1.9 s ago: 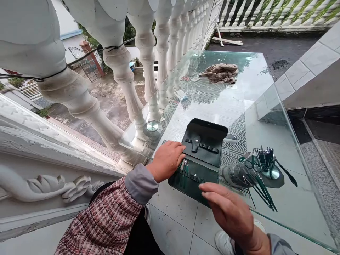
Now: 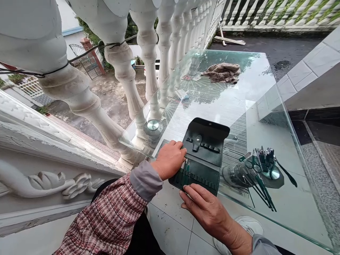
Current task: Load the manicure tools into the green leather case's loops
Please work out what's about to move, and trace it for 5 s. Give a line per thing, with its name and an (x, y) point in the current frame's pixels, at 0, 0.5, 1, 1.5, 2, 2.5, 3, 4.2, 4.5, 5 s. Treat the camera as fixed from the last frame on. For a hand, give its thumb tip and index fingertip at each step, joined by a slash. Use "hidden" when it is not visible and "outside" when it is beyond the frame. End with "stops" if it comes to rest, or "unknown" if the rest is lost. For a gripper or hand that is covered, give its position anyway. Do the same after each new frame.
slim green manicure tool: (188, 195) (188, 176) (190, 169) (190, 168) (191, 170) (191, 168) (188, 169) (190, 167) stops
left hand: (185, 159)/(184, 154) (185, 159)/(183, 154) (185, 159)/(183, 154) (185, 159)/(183, 154) (185, 158)/(183, 155) (184, 158)/(183, 154) (184, 157)/(183, 154) (186, 152)/(186, 150) stops
right hand: (184, 204)/(180, 195) (190, 190)/(184, 186) (191, 184)/(192, 180) (190, 188)/(187, 180) (190, 197)/(181, 187) (189, 194)/(191, 177) (184, 186)/(191, 166) (261, 178)/(260, 184) (255, 180)/(258, 185) (256, 180)/(257, 185)

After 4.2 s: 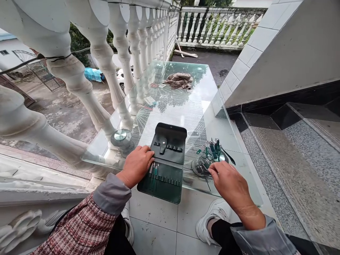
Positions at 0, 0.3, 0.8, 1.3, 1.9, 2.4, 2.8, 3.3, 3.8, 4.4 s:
slim green steel-tipped manicure tool: hidden hidden (208, 171) (201, 171) (192, 172) (180, 166) (176, 173) (177, 176) stops

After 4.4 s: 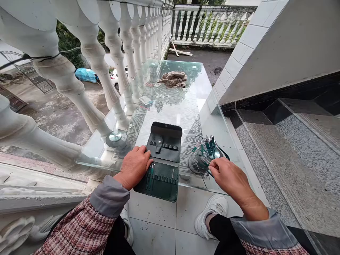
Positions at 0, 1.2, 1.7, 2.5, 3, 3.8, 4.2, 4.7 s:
thin green manicure pick: (210, 173) (180, 165) (177, 168) (174, 170) (174, 172) (177, 173) stops
left hand: (151, 159)/(148, 157) (151, 161)/(147, 159) (151, 162)/(148, 159) (166, 205)/(169, 173) (163, 207)/(170, 169) (170, 204)/(172, 167) (170, 185)/(168, 159) (158, 161)/(158, 153)
right hand: (212, 166)/(212, 171) (177, 166)/(179, 155) (177, 168)/(175, 159) (176, 168)/(175, 167) (175, 171)/(173, 171) (183, 172)/(182, 173) (186, 183)/(183, 188) (212, 167)/(213, 170)

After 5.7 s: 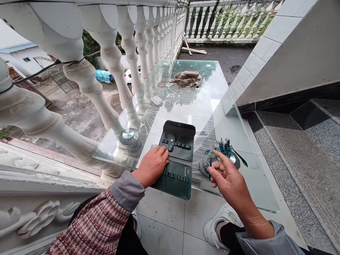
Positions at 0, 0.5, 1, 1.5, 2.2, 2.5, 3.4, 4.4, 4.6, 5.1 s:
slim green manicure tool: (211, 163) (189, 164) (186, 166) (184, 172) stops
green flat-tipped cuticle pusher: hidden hidden hidden hidden hidden hidden (225, 174) (225, 177) (224, 176) (230, 180)
right hand: (210, 167)/(211, 153) (188, 162)/(191, 155) (186, 162)/(187, 156) (185, 166)/(182, 169) (212, 163)/(208, 164) (229, 171)/(229, 175) (230, 169)/(229, 172) (227, 171)/(226, 175) (229, 172)/(227, 175) (237, 183)/(234, 185)

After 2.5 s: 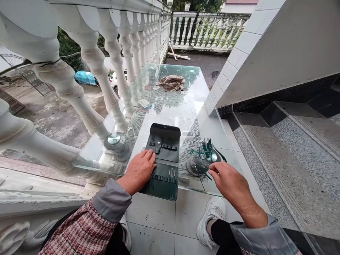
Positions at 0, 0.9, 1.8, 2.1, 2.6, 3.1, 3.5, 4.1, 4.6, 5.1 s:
green flat-tipped cuticle pusher: hidden (208, 173) (208, 175) (207, 175) (213, 178) (214, 184) (216, 194) (201, 188) (170, 166) (165, 169)
right hand: (211, 170)/(211, 173) (212, 168)/(211, 170) (209, 170)/(209, 173) (211, 171)/(210, 174) (218, 180)/(216, 182) (214, 195)/(217, 189) (217, 196)/(217, 196) (199, 186)/(197, 174) (167, 160)/(170, 157) (165, 160)/(164, 158)

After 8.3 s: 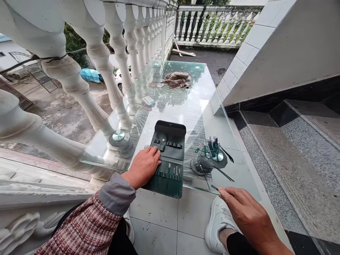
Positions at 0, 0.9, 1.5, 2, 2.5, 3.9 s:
dark green slim manicure tool: (216, 188) (189, 174) (163, 166) (160, 168) (161, 170) (161, 170)
right hand: (228, 197)/(217, 191) (188, 169)/(189, 160) (163, 156)/(167, 151) (162, 160)/(161, 161) (171, 162)/(166, 160) (166, 195)/(157, 189)

